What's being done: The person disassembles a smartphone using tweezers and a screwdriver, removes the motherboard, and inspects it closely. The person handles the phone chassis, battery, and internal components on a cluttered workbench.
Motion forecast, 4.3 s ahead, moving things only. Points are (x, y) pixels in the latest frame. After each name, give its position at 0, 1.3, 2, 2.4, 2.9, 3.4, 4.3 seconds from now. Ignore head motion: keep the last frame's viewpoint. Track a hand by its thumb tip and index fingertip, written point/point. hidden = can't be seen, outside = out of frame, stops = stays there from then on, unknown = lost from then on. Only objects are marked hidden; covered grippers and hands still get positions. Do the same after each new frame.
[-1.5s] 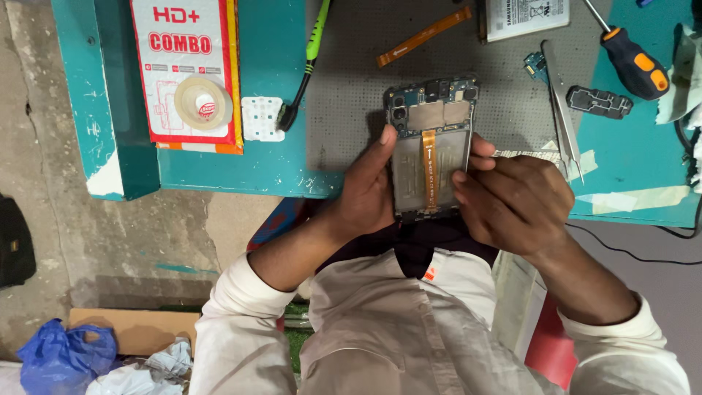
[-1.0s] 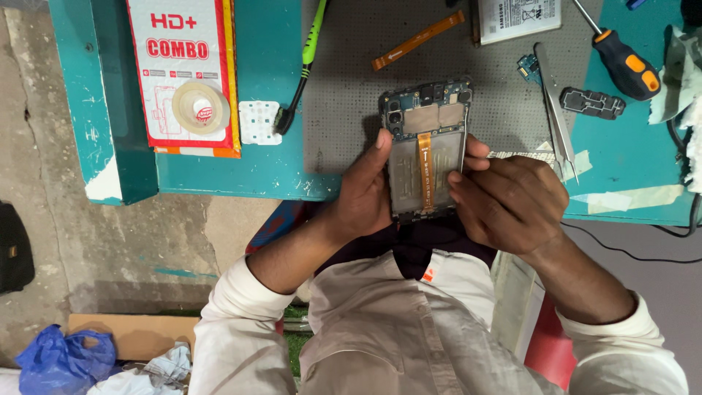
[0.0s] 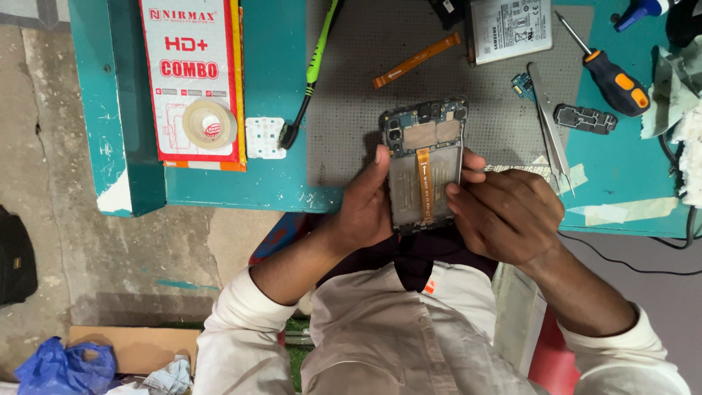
opened smartphone chassis: (423, 166) (422, 162) (394, 141) (376, 130) (386, 124) (402, 114) (418, 139)
left hand: (374, 144)/(456, 146) (367, 137)/(455, 141) (336, 120)/(415, 106) (314, 128)/(381, 88) (325, 126)/(373, 83) (346, 126)/(388, 95) (404, 152)/(415, 122)
right hand: (452, 188)/(451, 188) (452, 187)/(453, 182) (467, 180)/(469, 176) (434, 200)/(445, 185) (449, 181)/(460, 169) (464, 166)/(477, 152) (448, 130)/(457, 114)

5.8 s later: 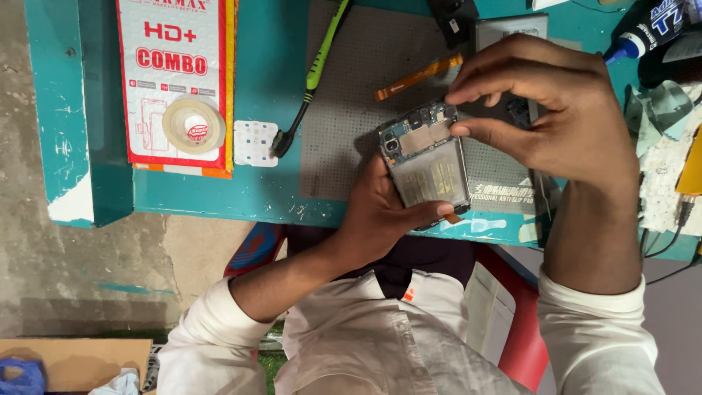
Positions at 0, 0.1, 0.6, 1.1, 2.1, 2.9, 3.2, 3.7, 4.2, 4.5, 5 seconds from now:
opened smartphone chassis: (424, 162) (425, 162) (423, 163) (423, 164) (408, 165) (414, 160) (417, 163) (434, 178) (434, 162) (441, 163) (442, 164)
metal tweezers: (534, 152) (534, 152) (534, 152) (534, 152) (534, 152) (534, 152) (533, 146) (562, 48) (556, 48) (567, 65) (568, 79)
left hand: (442, 205)/(428, 153) (442, 202)/(429, 150) (441, 199)/(430, 151) (435, 198)/(427, 157) (407, 181)/(400, 140) (411, 178)/(399, 123) (412, 178)/(409, 132) (431, 169)/(440, 139) (433, 164)/(438, 135) (438, 165)/(444, 135) (438, 167)/(445, 139)
right hand: (453, 133)/(457, 98) (454, 131)/(460, 98) (452, 131)/(458, 102) (451, 129)/(455, 101) (592, 103)/(609, 94) (560, 186)/(591, 178) (548, 180)/(565, 177) (537, 67)/(561, 28) (496, 79)/(524, 47) (522, 90)/(554, 44) (508, 99)/(542, 64)

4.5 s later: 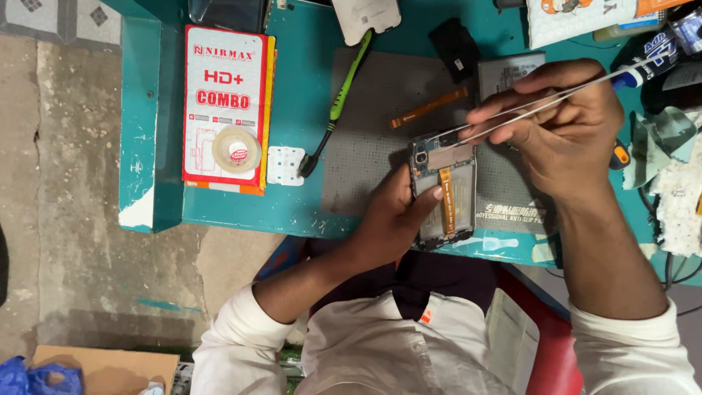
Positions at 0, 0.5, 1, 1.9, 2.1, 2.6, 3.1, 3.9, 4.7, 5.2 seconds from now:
opened smartphone chassis: (443, 189) (444, 189) (449, 195) (450, 195) (450, 195) (446, 193) (441, 192) (425, 162) (424, 161) (425, 151)
metal tweezers: (543, 102) (547, 113) (559, 131) (553, 116) (558, 124) (556, 152) (541, 110) (445, 240) (437, 184) (426, 186)
left hand: (440, 190)/(446, 164) (440, 192)/(447, 167) (445, 198)/(443, 177) (445, 199)/(440, 181) (444, 201)/(439, 180) (444, 199)/(440, 180) (440, 192)/(442, 170) (427, 191)/(423, 157) (419, 181)/(420, 162) (418, 186)/(420, 166)
right hand: (503, 122)/(526, 85) (492, 130)/(518, 102) (492, 145)/(524, 123) (496, 131)/(527, 85) (488, 139)/(519, 94) (489, 153)/(545, 97) (473, 147)/(510, 104) (433, 230)/(435, 224) (462, 205)/(426, 165) (444, 214)/(409, 165)

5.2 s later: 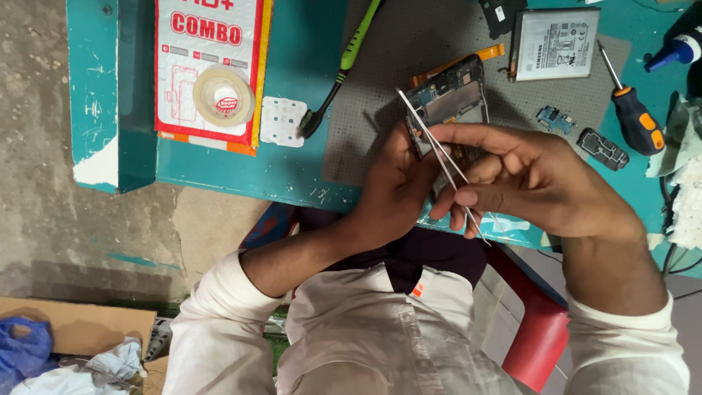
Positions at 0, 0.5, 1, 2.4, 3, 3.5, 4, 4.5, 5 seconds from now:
opened smartphone chassis: (452, 118) (448, 116) (449, 113) (454, 145) (453, 147) (450, 154) (461, 158) stops
metal tweezers: (443, 159) (440, 154) (442, 147) (600, 80) (591, 96) (567, 69) (501, 52) (483, 53) (484, 51)
left hand: (438, 159)/(443, 136) (439, 155)/(443, 130) (437, 156)/(444, 133) (419, 152)/(438, 157) (421, 154)/(444, 153) (443, 171)/(446, 158) (450, 173)/(459, 141) (445, 176)/(448, 159) (446, 176)/(439, 173)
right hand: (470, 195)/(435, 134) (466, 188)/(428, 135) (469, 180)/(437, 141) (537, 88)/(594, 74) (508, 93)/(576, 84) (487, 85)/(568, 59) (483, 60)/outside (469, 33)/(515, 79) (475, 31)/(476, 57)

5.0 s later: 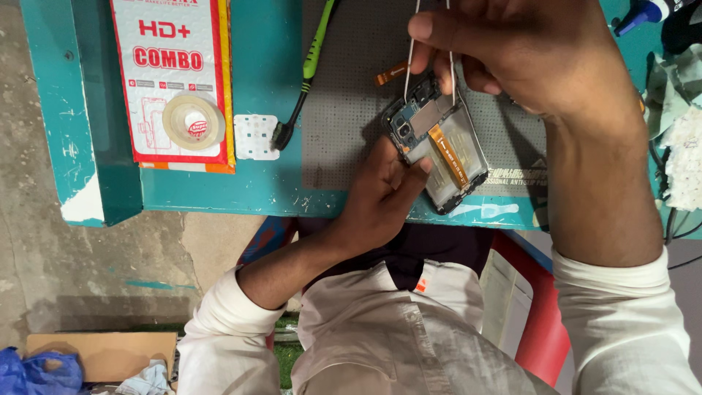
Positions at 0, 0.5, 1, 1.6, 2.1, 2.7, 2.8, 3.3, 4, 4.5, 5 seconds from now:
opened smartphone chassis: (437, 144) (435, 142) (435, 142) (434, 143) (441, 145) (439, 148) (440, 149) (440, 151) (433, 153) (434, 157) (445, 175)
metal tweezers: (431, 38) (426, 43) (426, 45) (439, 41) (473, 34) (582, 29) (587, 34) (538, 66) (469, 120) stops
black and orange screwdriver: (605, 105) (605, 105) (605, 105) (605, 105) (605, 105) hidden hidden hidden (640, 102) outside (636, 126)
left hand: (426, 165)/(420, 164) (425, 164)/(422, 160) (429, 167)/(427, 160) (424, 173)/(391, 117) (417, 166)/(387, 116) (412, 174)/(380, 123) (413, 176)/(380, 123) (410, 174)/(373, 118) (409, 163)/(369, 90) (409, 154)/(400, 113) (423, 177)/(422, 135)
right hand: (418, 20)/(424, 46) (424, 14)/(424, 41) (427, 9)/(430, 47) (429, 13)/(421, 12) (436, 16)/(429, 28) outside/(551, 30) (603, 7)/(558, 35) (510, 116)/(517, 90) (604, 126)/(654, 98) outside (576, 149)/outside

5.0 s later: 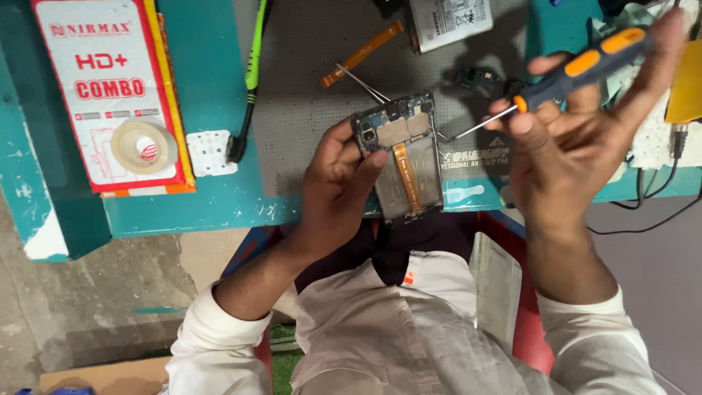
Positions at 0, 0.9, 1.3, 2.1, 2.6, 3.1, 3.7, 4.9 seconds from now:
opened smartphone chassis: (400, 157) (400, 159) (401, 159) (404, 167) (405, 174) (405, 176) (401, 172) (386, 175)
black and orange screwdriver: (565, 77) (516, 192) (515, 193) (497, 195) (506, 186) (515, 188) (526, 192) (457, 208)
left hand: (379, 161)/(373, 120) (378, 158)/(368, 114) (377, 158)/(371, 116) (385, 163)/(379, 118) (385, 166)/(382, 123) (383, 163)/(382, 119) (377, 158)/(378, 118) (382, 151)/(397, 141)
right hand: (522, 110)/(665, 45) (611, 232)/(499, 157) (608, 237)/(497, 158) (435, 179)/(532, 204) (467, 170)/(488, 172) (454, 168)/(540, 188) (534, 221)/(521, 149) (456, 243)/(467, 233)

